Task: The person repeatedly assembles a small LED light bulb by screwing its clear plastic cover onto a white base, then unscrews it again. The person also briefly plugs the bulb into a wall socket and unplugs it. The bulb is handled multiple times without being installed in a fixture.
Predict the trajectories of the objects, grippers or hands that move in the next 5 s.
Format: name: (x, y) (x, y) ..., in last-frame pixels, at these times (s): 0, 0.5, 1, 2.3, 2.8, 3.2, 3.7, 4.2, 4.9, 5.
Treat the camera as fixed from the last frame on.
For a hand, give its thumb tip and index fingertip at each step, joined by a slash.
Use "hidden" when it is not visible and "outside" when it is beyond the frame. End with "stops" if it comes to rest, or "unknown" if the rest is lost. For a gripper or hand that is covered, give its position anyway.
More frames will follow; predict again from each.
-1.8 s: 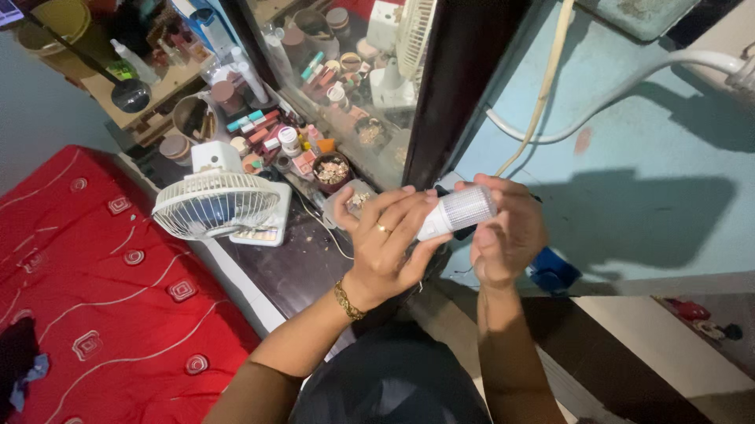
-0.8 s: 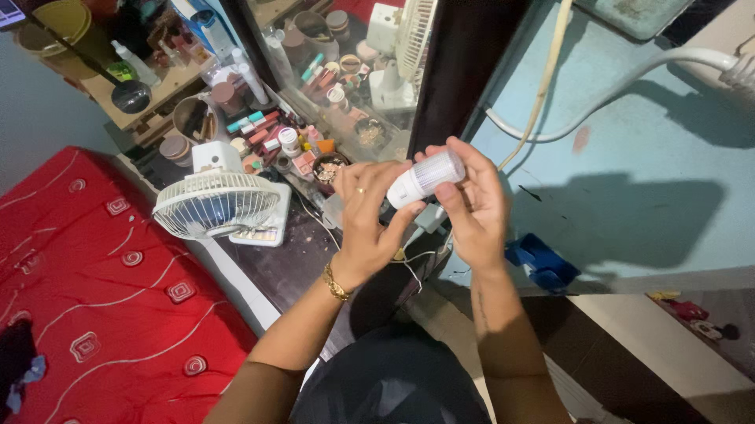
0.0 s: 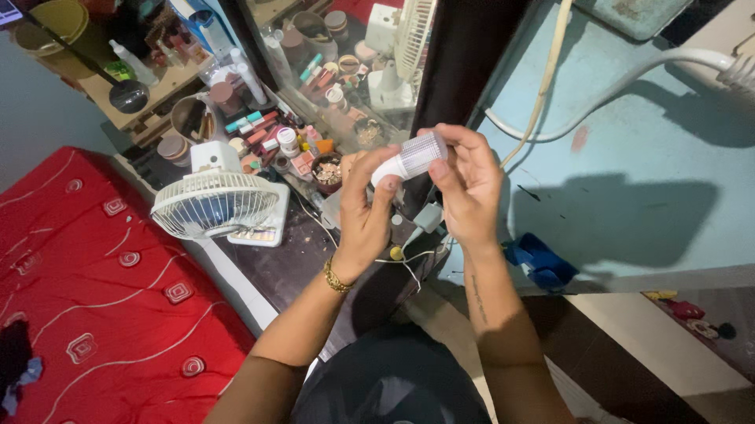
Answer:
white plug-in lamp base: (388, 171) (395, 183) (399, 181) (417, 212) (416, 212) (416, 211) (417, 214) (417, 217) (417, 192) (412, 190)
clear ribbed plastic lamp cover: (423, 152) (429, 164) (436, 162) (426, 183) (426, 184) (425, 182) (427, 191) (431, 194) (445, 162) (442, 163)
left hand: (399, 177)/(396, 149) (419, 195)/(400, 158) (424, 195)/(409, 148) (425, 218)/(416, 188) (428, 223)/(417, 196) (426, 220)/(420, 194) (433, 227)/(423, 199) (431, 231)/(425, 200) (433, 219)/(405, 169) (427, 206)/(406, 171)
right hand: (434, 163)/(442, 131) (436, 167)/(441, 137) (445, 166)/(450, 139) (446, 175)/(428, 167) (443, 180)/(430, 168) (444, 177)/(429, 167) (444, 194)/(434, 179) (445, 200)/(436, 182) (447, 163)/(452, 149) (446, 163)/(449, 150)

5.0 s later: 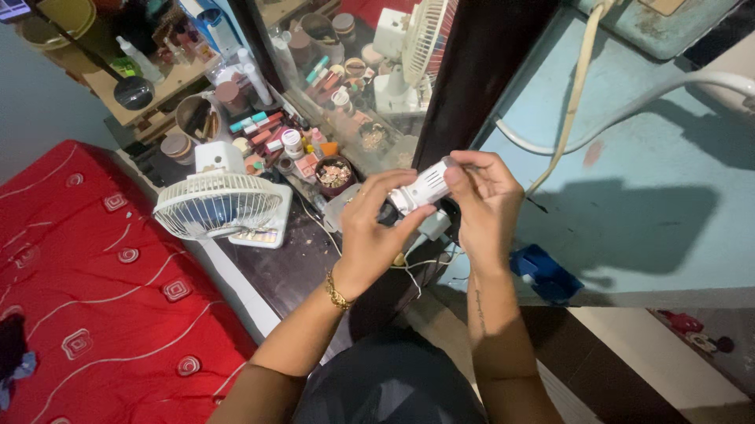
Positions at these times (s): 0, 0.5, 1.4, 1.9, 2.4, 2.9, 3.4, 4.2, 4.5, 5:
white plug-in lamp base: (418, 193) (414, 194) (413, 201) (410, 194) (412, 204) (409, 208) stops
clear ribbed plastic lamp cover: (448, 166) (438, 164) (455, 171) (453, 202) (462, 199) (464, 204) stops
left hand: (432, 209)/(412, 174) (426, 207)/(400, 192) (427, 215)/(399, 206) (403, 200)/(383, 149) (405, 203)/(412, 164) (403, 213)/(404, 151) (403, 213)/(402, 149) (407, 219)/(396, 143) stops
right hand: (452, 166)/(454, 153) (448, 169)/(438, 147) (472, 177)/(457, 143) (447, 173)/(441, 165) (431, 182)/(440, 171) (436, 192)/(443, 181) (436, 197)/(445, 182) (420, 204)/(449, 182) stops

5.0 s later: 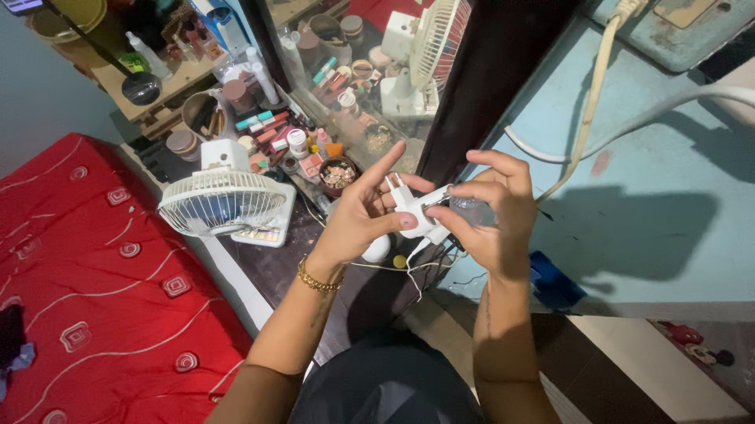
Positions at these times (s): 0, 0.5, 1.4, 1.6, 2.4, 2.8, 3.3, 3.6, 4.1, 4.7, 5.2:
white plug-in lamp base: (415, 213) (415, 213) (416, 214) (417, 213) (420, 219) (420, 219) (416, 217) (418, 207) (417, 204) (426, 215) (431, 222)
clear ribbed plastic lamp cover: (473, 211) (475, 208) (473, 213) (475, 212) (479, 203) (478, 203) (492, 202) (486, 196) (476, 194) (478, 205) (478, 212)
left hand: (413, 223)/(402, 143) (412, 217)/(405, 136) (411, 213)/(398, 132) (412, 217)/(399, 134) (415, 219)/(402, 140) (415, 224)/(403, 137) (401, 211)/(415, 151) (417, 223)/(389, 142) (427, 225)/(385, 158) (436, 231)/(398, 171) (440, 238)/(402, 185)
right hand: (428, 209)/(459, 188) (436, 200)/(459, 188) (433, 209)/(460, 190) (432, 207)/(461, 189) (442, 206)/(462, 198) (440, 210)/(458, 204) (469, 219)/(505, 170) (478, 217)/(504, 178) (465, 214)/(482, 170) (457, 229)/(472, 182) (460, 247)/(480, 199)

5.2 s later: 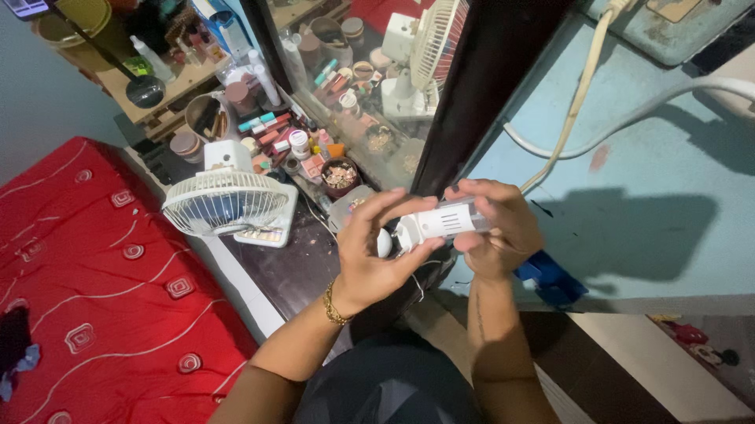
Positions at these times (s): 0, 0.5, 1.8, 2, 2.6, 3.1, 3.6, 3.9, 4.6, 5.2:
white plug-in lamp base: (429, 225) (431, 228) (419, 216) (424, 211) (416, 217) (418, 208) (416, 203) (418, 207) (414, 199) (423, 234)
clear ribbed plastic lamp cover: (477, 214) (477, 217) (463, 201) (466, 200) (455, 204) (454, 197) (452, 191) (450, 191) (434, 182) (445, 230)
left hand: (439, 241)/(400, 188) (440, 241)/(405, 206) (436, 233)/(405, 203) (429, 230)/(405, 185) (437, 237)/(419, 184) (428, 227)/(422, 184) (427, 223)/(419, 183) (430, 219)/(420, 175) (423, 212)/(410, 176) (434, 240)/(431, 222)
right hand: (459, 249)/(478, 201) (471, 250)/(481, 205) (475, 232)/(463, 175) (448, 238)/(475, 182) (443, 230)/(470, 183) (438, 216)/(473, 175) (454, 217)/(474, 162) (446, 210)/(467, 173) (459, 223)/(468, 181) (553, 163)/(586, 141)

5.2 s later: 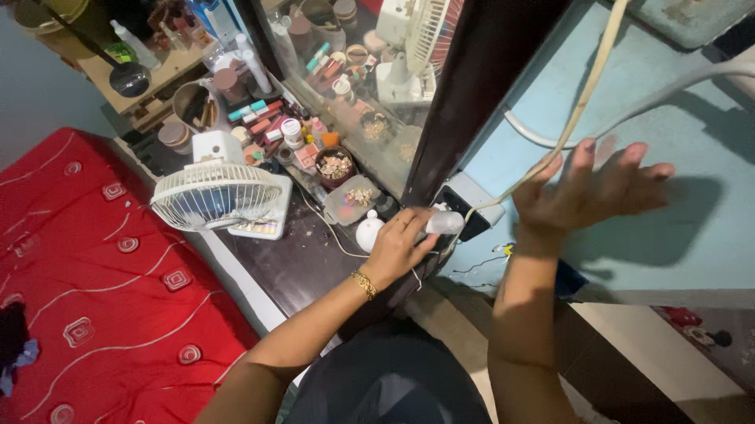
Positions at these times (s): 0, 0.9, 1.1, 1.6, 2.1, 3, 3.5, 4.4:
white plug-in lamp base: (423, 226) (439, 213) stops
clear ribbed plastic lamp cover: (446, 223) (431, 196) (434, 193) stops
left hand: (435, 232)/(432, 214) (447, 216)/(434, 205) (451, 215)/(434, 207) (453, 215)/(433, 206) (438, 219)/(435, 199) (434, 217)/(433, 203) (435, 214)/(437, 198) (446, 220)/(435, 198)
right hand: (559, 154)/(596, 131) (550, 136)/(593, 105) (548, 136)/(592, 104) (543, 136)/(586, 110) (553, 130)/(591, 112) (548, 130)/(587, 109) (553, 131)/(595, 109) (551, 135)/(588, 109)

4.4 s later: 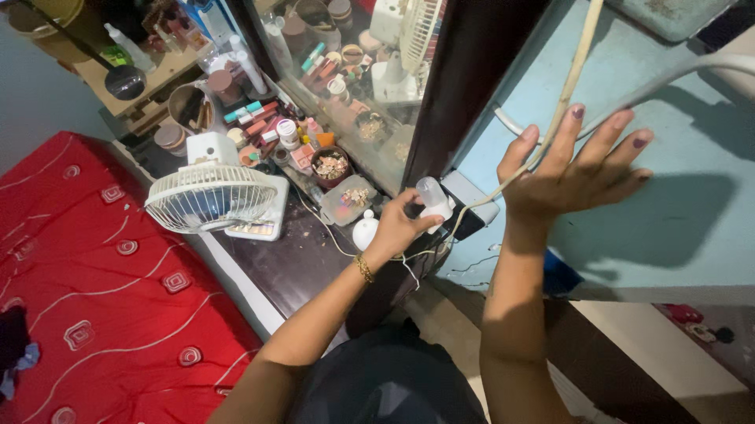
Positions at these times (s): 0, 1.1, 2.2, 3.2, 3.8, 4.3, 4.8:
white plug-in lamp base: (439, 212) (452, 232) (452, 232) (458, 225) stops
clear ribbed plastic lamp cover: (429, 192) (445, 216) (447, 216) (475, 234) stops
cream power cable: (574, 75) (574, 75) (574, 75) (574, 75) (574, 75) (567, 88) (601, 94)
left hand: (441, 220)/(429, 198) (462, 248)/(437, 227) (463, 247)/(440, 228) (450, 239)/(462, 213) stops
right hand: (542, 133)/(578, 107) (539, 131)/(580, 109) (542, 133)/(580, 110) (538, 132)/(576, 110) (540, 129)/(580, 114) (492, 197)/(509, 176) (534, 205)/(526, 216)

